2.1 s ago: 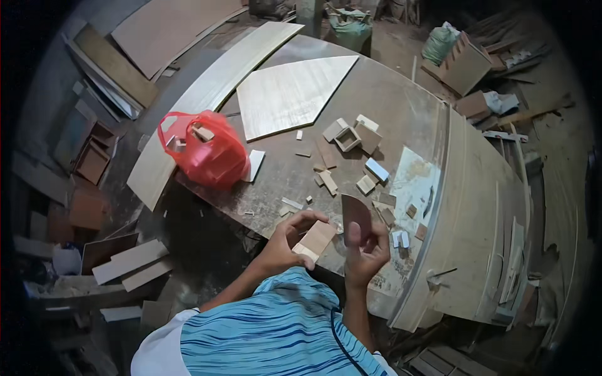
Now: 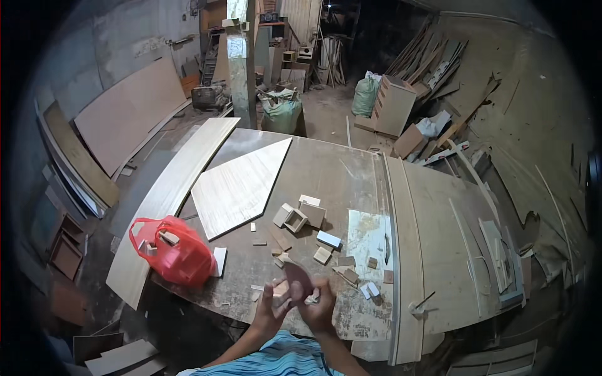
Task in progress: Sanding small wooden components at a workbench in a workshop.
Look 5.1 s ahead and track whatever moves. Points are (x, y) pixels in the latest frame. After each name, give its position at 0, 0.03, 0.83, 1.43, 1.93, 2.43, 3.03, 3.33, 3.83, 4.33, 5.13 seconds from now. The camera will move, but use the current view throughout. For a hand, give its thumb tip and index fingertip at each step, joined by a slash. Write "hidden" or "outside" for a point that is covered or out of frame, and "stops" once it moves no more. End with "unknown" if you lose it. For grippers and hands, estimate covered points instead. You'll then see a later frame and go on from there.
small wooden block: (280, 291) (283, 289) (274, 297) (285, 303) (290, 299) (282, 300) (269, 299) (245, 306) (209, 293) (171, 276) (166, 269)
dark red sandpaper piece: (298, 279) (304, 272) (283, 286) (296, 293) (320, 280) (302, 285) (289, 286) (264, 294) (216, 281) (176, 263) (175, 255)
left hand: (269, 288)/(288, 279) (271, 287)/(287, 279) (266, 290)/(285, 284) (272, 293)/(293, 289) (270, 293)/(294, 289) (259, 290)/(290, 286) (247, 293)/(272, 286) (242, 305)/(258, 283) (222, 305)/(213, 262) (171, 289)/(176, 254) (159, 281)/(171, 251)
right hand: (293, 289)/(306, 289) (299, 281)/(311, 283) (290, 290)/(303, 291) (299, 297)/(313, 299) (312, 291)/(324, 295) (301, 292)/(314, 296) (285, 292)/(299, 291) (263, 300)/(276, 289) (216, 290)/(223, 281) (180, 268)/(185, 261) (172, 264)/(180, 260)

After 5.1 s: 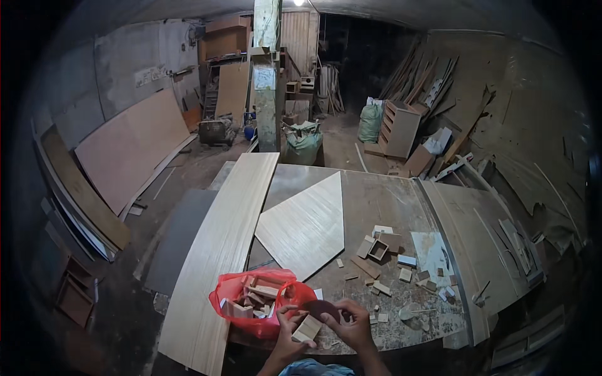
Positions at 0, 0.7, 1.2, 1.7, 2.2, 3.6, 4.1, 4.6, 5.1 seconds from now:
small wooden block: (307, 329) (304, 342) (305, 341) (314, 336) (321, 338) (309, 343) (294, 332) (316, 336) (315, 347)
dark red sandpaper piece: (321, 310) (312, 326) (317, 327) (334, 315) (330, 316) (317, 328) (350, 321) (342, 324) (322, 334)
left hand: (315, 345)/(294, 307) (319, 352)/(295, 313) (326, 358)/(298, 305) (332, 359)/(299, 304) (339, 361)/(309, 304) (319, 343)/(314, 334) (282, 323)/(301, 323) (303, 324)/(322, 329) (294, 332)/(313, 328)
right hand: (319, 321)/(328, 313) (319, 326)/(326, 320) (322, 329)/(331, 323) (331, 324)/(340, 321) (332, 324)/(340, 319) (325, 332)/(332, 326) (354, 326)/(360, 323) (346, 330)/(352, 327) (327, 339)/(332, 335)

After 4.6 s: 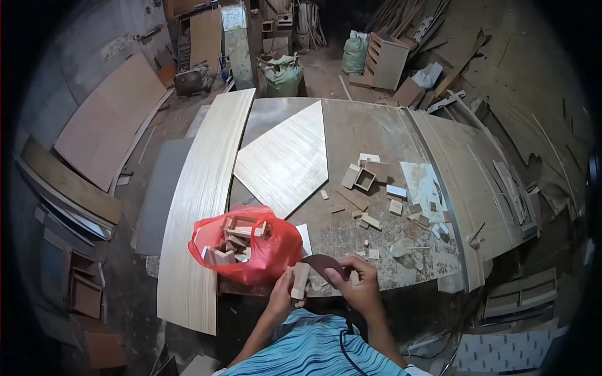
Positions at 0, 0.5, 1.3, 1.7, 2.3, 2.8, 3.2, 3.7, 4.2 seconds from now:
small wooden block: (300, 280) (299, 293) (304, 298) (300, 295) (299, 295) (301, 302) (306, 297) (313, 295) (339, 275)
dark red sandpaper piece: (324, 267) (303, 279) (301, 280) (302, 278) (302, 279) (302, 285) (311, 280) (318, 282) (357, 256)
left hand: (284, 268)/(306, 271) (274, 278)/(297, 271) (294, 273)/(303, 269) (290, 271)/(298, 266) (290, 271)/(298, 265) (289, 276)/(300, 270) (306, 279)/(300, 264) (328, 310)/(319, 267) (349, 297)/(337, 257)
right hand: (328, 273)/(336, 270) (309, 285)/(315, 280) (307, 281)/(312, 271) (330, 375)/(308, 369) outside (310, 286)/(318, 267) (315, 287)/(321, 278) (327, 284)/(332, 277) (361, 267)/(364, 259)

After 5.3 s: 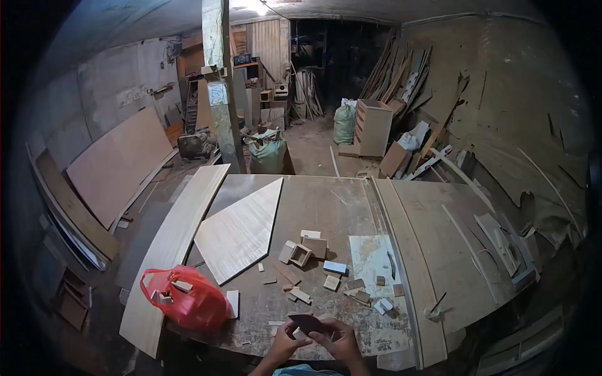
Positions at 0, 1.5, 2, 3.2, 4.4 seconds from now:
small wooden block: (299, 332) (322, 320) (325, 316) (318, 323) (317, 320)
dark red sandpaper piece: (309, 323) (340, 311) (351, 310) (333, 312) (333, 305)
left hand: (314, 342)/(309, 317) (322, 327)/(322, 307) (318, 319)/(323, 305) (308, 323)/(322, 312) (304, 325)/(319, 310)
right hand: (313, 334)/(316, 324) (343, 321)/(347, 318) (347, 321)/(351, 319) (331, 322)/(339, 299) (331, 314)/(338, 310)

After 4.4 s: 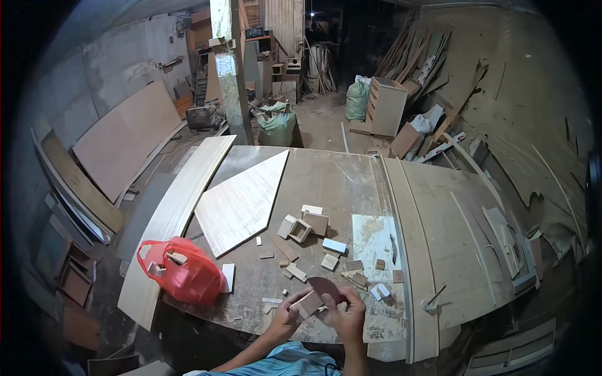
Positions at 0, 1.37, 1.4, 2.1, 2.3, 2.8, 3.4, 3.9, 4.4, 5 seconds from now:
small wooden block: (308, 304) (228, 286) (225, 285) (195, 293) (195, 294) (200, 298) (186, 303) (190, 284) (177, 291) (186, 304)
dark red sandpaper piece: (325, 290) (254, 278) (256, 279) (200, 291) (205, 283) (191, 295) (181, 292) (179, 298) (175, 283) (168, 284)
left hand: (292, 308)/(311, 292) (213, 281)/(230, 285) (210, 280)/(228, 282) (191, 283)/(200, 283) (190, 283)/(199, 286) (194, 287)/(207, 290) (180, 288)/(192, 293) (181, 286)/(193, 285) (165, 280)/(183, 281) (170, 285)/(191, 281)
right hand: (322, 299)/(330, 295) (252, 288)/(259, 286) (254, 287)/(261, 286) (200, 297)/(206, 294) (203, 290)/(210, 289) (190, 299)/(197, 302) (181, 298)/(186, 300) (182, 304)/(187, 303) (176, 289)/(182, 290) (170, 290)/(177, 291)

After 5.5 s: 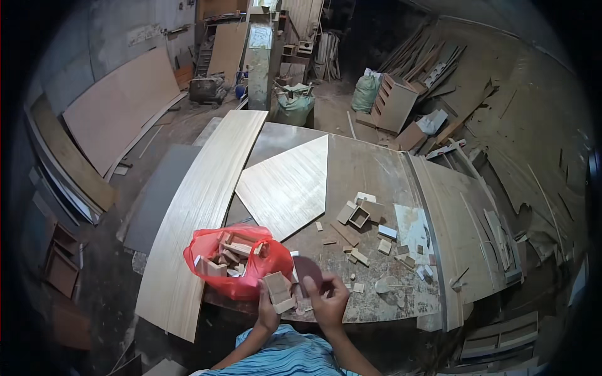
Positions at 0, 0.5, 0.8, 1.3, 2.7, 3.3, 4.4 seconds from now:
small wooden block: (278, 291) (287, 295) (291, 292) (235, 261) hidden hidden hidden
dark red sandpaper piece: (308, 273) (299, 280) (314, 271) (331, 290) (413, 309) (419, 301) (420, 303)
left hand: (257, 282)/(287, 278) (278, 284)/(288, 284) (284, 280)/(284, 287) (234, 263)/(227, 255) (359, 306)/(357, 303) (355, 298)/(351, 296) (353, 302)/(348, 298)
right hand: (305, 283)/(313, 286) (301, 289)/(313, 291) (314, 279)/(326, 282) (331, 294)/(339, 295) (407, 308)/(411, 313) (415, 302)/(418, 307) (417, 303)/(420, 308)

